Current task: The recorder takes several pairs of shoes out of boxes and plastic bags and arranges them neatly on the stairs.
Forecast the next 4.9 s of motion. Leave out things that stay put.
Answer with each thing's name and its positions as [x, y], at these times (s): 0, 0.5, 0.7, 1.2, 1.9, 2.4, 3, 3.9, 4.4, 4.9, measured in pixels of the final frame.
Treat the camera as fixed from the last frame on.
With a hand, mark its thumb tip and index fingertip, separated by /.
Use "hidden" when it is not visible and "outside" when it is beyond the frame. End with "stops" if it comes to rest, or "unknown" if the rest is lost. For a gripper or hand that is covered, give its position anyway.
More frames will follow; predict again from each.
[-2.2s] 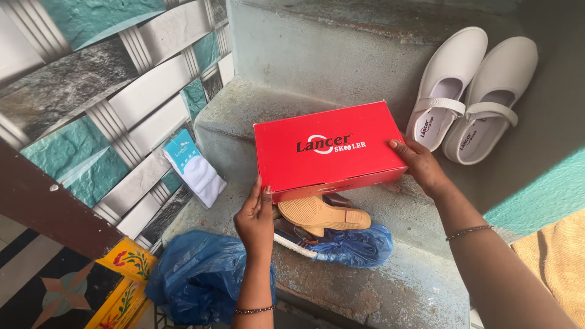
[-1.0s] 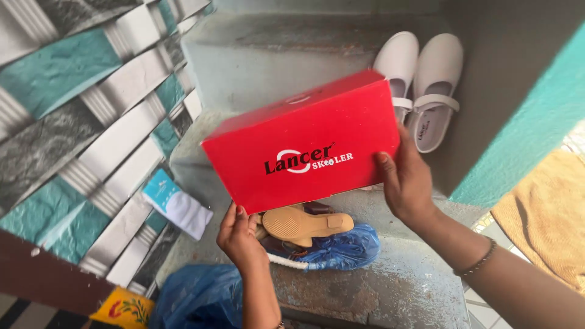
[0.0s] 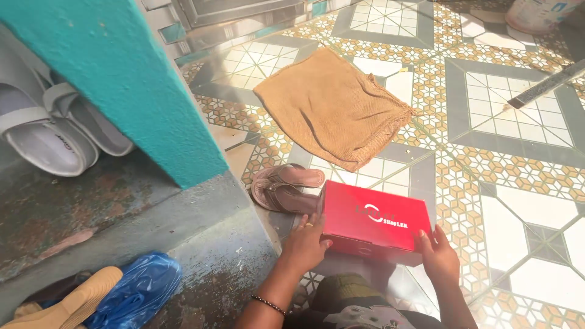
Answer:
red Lancer shoe box: [375, 222] [379, 245] [455, 285] stops
tan wedge sandal with brown straps: [71, 302] [71, 302] [71, 302] [233, 269] [252, 238] [217, 190] [243, 207] [261, 168] [252, 175] [198, 200]
left hand: [330, 240]/[320, 212] [321, 256]/[320, 226] [317, 252]/[323, 218] [273, 265]/[255, 240] [249, 220]/[210, 235] [225, 209]/[199, 192] [231, 201]/[238, 189] [253, 164]/[262, 159] [255, 152]/[252, 152] [194, 192]/[199, 178]
right hand: [422, 232]/[438, 227] [352, 237]/[367, 211] [325, 245]/[325, 212] [301, 292]/[292, 270] [261, 226]/[272, 233] [224, 221]/[226, 211] [263, 221]/[272, 191] [280, 166]/[274, 166] [269, 175]/[264, 175] [205, 213]/[215, 195]

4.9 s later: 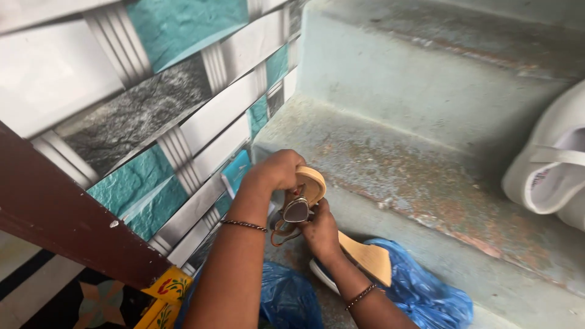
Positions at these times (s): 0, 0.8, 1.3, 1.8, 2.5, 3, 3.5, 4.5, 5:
tan wedge sandal with brown straps: [298, 203] [289, 208] [312, 226] [296, 231] [291, 217] [289, 221] [284, 216] [254, 199] [254, 199]
tan wedge sandal with brown straps: [364, 258] [321, 240] [362, 253] [358, 256] [276, 291] [293, 293] [311, 237] stops
navy slip-on sneaker: [324, 274] [324, 274] [324, 274] [324, 274] [324, 274] [324, 274] [324, 274] [409, 239] [418, 165]
left hand: [296, 192]/[303, 177] [293, 181]/[302, 172] [319, 194]/[331, 193] [310, 195]/[313, 191] [291, 177]/[296, 172] [297, 182]/[305, 180] [294, 178]/[296, 175] [346, 195]/[337, 187] [354, 141]/[351, 147]
right hand: [298, 218]/[312, 199] [341, 253]/[346, 248] [376, 266]/[383, 254] [369, 251]/[358, 238] [264, 328]/[270, 283] [298, 291]/[294, 257] [325, 251]/[329, 227] [450, 236]/[449, 234] [383, 266]/[383, 259]

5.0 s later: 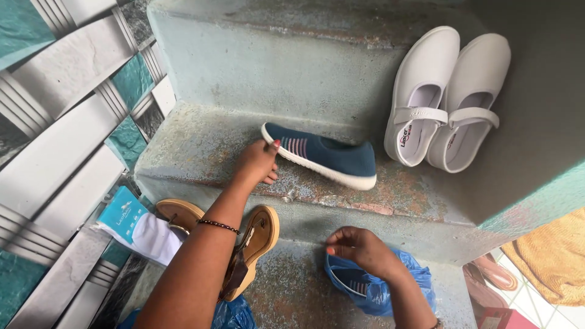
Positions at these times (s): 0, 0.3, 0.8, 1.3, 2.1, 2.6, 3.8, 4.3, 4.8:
navy slip-on sneaker: [361, 282] [364, 279] [359, 288] [324, 266] [308, 272] [309, 275] [236, 146] [248, 146] [254, 143]
small blue plastic bag: [384, 281] [375, 277] [366, 289] [340, 268] [316, 272] [315, 274] [209, 141] [231, 139] [248, 132]
left hand: [277, 140]/[278, 147] [285, 166]/[283, 164] [324, 238]/[303, 229] [315, 225]/[315, 225] [300, 223]/[303, 223] [305, 268]/[299, 257] [240, 128]/[232, 133] [248, 138]/[237, 123] [251, 141]/[253, 132]
right hand: [330, 254]/[330, 247] [354, 287]/[343, 255] [361, 252]/[363, 249] [365, 250]/[361, 247] [330, 272]/[328, 271] [321, 265]/[317, 259] [267, 138]/[265, 120] [260, 137]/[254, 121] [266, 143]/[265, 132]

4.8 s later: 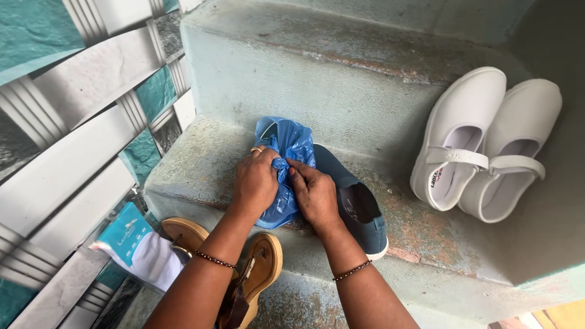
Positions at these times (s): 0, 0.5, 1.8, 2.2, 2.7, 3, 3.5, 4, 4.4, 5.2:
navy slip-on sneaker: [279, 172] [286, 171] [272, 175] [279, 176] [277, 178] [268, 179] [281, 179] [278, 180] [280, 182] [289, 206]
small blue plastic bag: [283, 169] [289, 169] [274, 173] [282, 176] [277, 177] [270, 178] [282, 178] [279, 179] [280, 181] [294, 203]
left hand: [274, 166]/[277, 157] [291, 170]/[291, 161] [275, 164]/[270, 162] [299, 176]/[297, 171] [309, 183]/[300, 167] [286, 168]/[280, 164] [306, 178]/[306, 153] [300, 179]/[294, 177] [304, 176]/[297, 176] [314, 190]/[327, 154]
right hand: [291, 171]/[290, 158] [306, 175]/[308, 166] [327, 166]/[322, 167] [314, 166]/[308, 162] [307, 181]/[302, 178] [320, 166]/[314, 168] [308, 180]/[305, 173] [310, 179]/[309, 177] [312, 181]/[310, 181] [313, 181]/[312, 169]

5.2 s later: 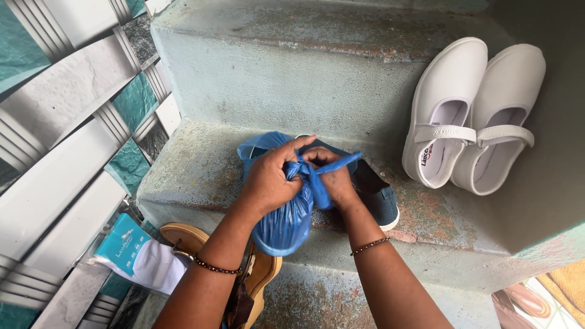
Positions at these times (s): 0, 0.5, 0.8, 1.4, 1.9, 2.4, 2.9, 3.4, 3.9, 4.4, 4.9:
navy slip-on sneaker: [279, 196] [264, 179] [270, 188] [273, 182] [277, 201] [276, 203] [280, 207] [291, 183] [290, 210] [342, 185] [295, 169]
small blue plastic bag: [283, 194] [272, 171] [274, 181] [279, 181] [278, 201] [279, 199] [280, 203] [299, 165] [280, 176] [251, 200] [246, 214]
left hand: [302, 178]/[311, 140] [233, 137]/[253, 122] [213, 139]/[226, 130] [256, 133]/[254, 141] [229, 163]/[230, 158] [283, 186]/[252, 138] [262, 168]/[250, 159] [271, 166]/[274, 144] [283, 159]/[245, 138] [236, 154]/[223, 167] [270, 151]/[266, 146]
right hand: [302, 169]/[300, 157] [338, 144]/[338, 146] [349, 142]/[346, 142] [295, 209]/[293, 210] [286, 250]/[297, 217] [280, 278]/[261, 262] [287, 286]/[284, 282] [301, 253]/[289, 249] [287, 264]/[304, 249] [412, 224]/[408, 210] [337, 185]/[345, 166]

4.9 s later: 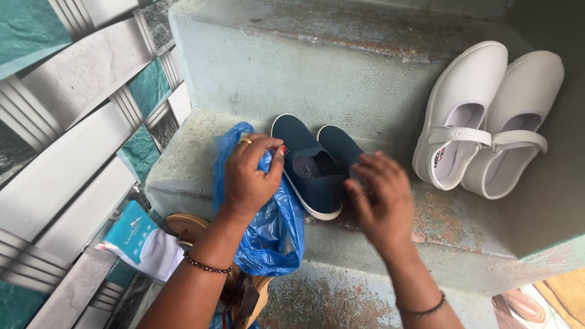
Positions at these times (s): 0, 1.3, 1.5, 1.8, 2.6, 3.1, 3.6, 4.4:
navy slip-on sneaker: [347, 154] [394, 120] [392, 122] [400, 113] [401, 105] [400, 105] [402, 104] [400, 99]
navy slip-on sneaker: [307, 166] [347, 92] [347, 94] [345, 97] [347, 96] [347, 97] [350, 95] [350, 92]
small blue plastic bag: [260, 208] [264, 191] stops
left hand: [283, 148]/[279, 142] [330, 139]/[336, 104] [354, 167]/[340, 127] [346, 162]/[329, 152] [342, 163]/[337, 149] [342, 165]/[335, 150] [344, 165]/[343, 137] [340, 163]/[341, 139]
right hand: [347, 185]/[356, 166] [365, 178]/[389, 159] [364, 183]/[389, 181] [377, 172]/[393, 168] [380, 165]/[386, 157] [376, 166]/[388, 152] [372, 169]/[401, 140] [376, 165]/[396, 141]

